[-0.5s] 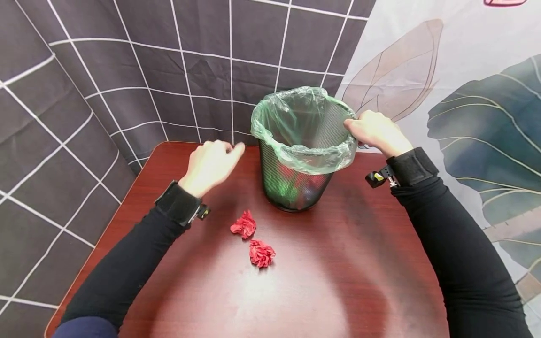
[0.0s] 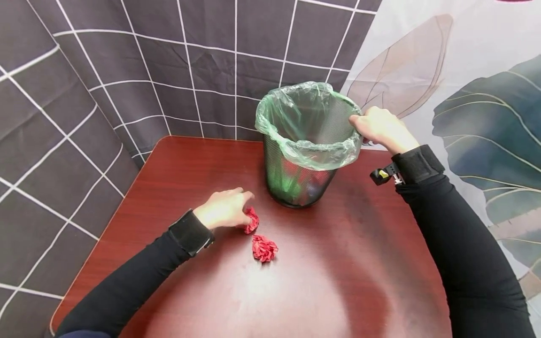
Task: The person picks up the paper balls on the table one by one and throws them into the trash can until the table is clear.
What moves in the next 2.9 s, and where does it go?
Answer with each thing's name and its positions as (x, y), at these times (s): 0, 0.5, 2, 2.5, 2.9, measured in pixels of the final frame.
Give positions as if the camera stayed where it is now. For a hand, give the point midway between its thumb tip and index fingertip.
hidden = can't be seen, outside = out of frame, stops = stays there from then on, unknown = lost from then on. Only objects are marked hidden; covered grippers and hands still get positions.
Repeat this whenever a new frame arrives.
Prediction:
crumpled red paper ball: (251, 222) (253, 217) (271, 110) (294, 93) hidden
left hand: (255, 209) (255, 219) (275, 109) (296, 95) (298, 100)

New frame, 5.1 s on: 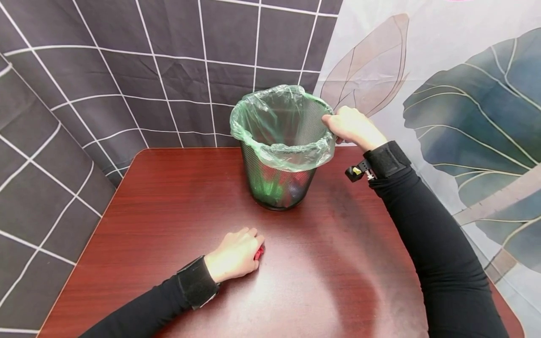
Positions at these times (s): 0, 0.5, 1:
crumpled red paper ball: (259, 253) (262, 228) (267, 195)
left hand: (259, 256) (265, 233) (274, 196)

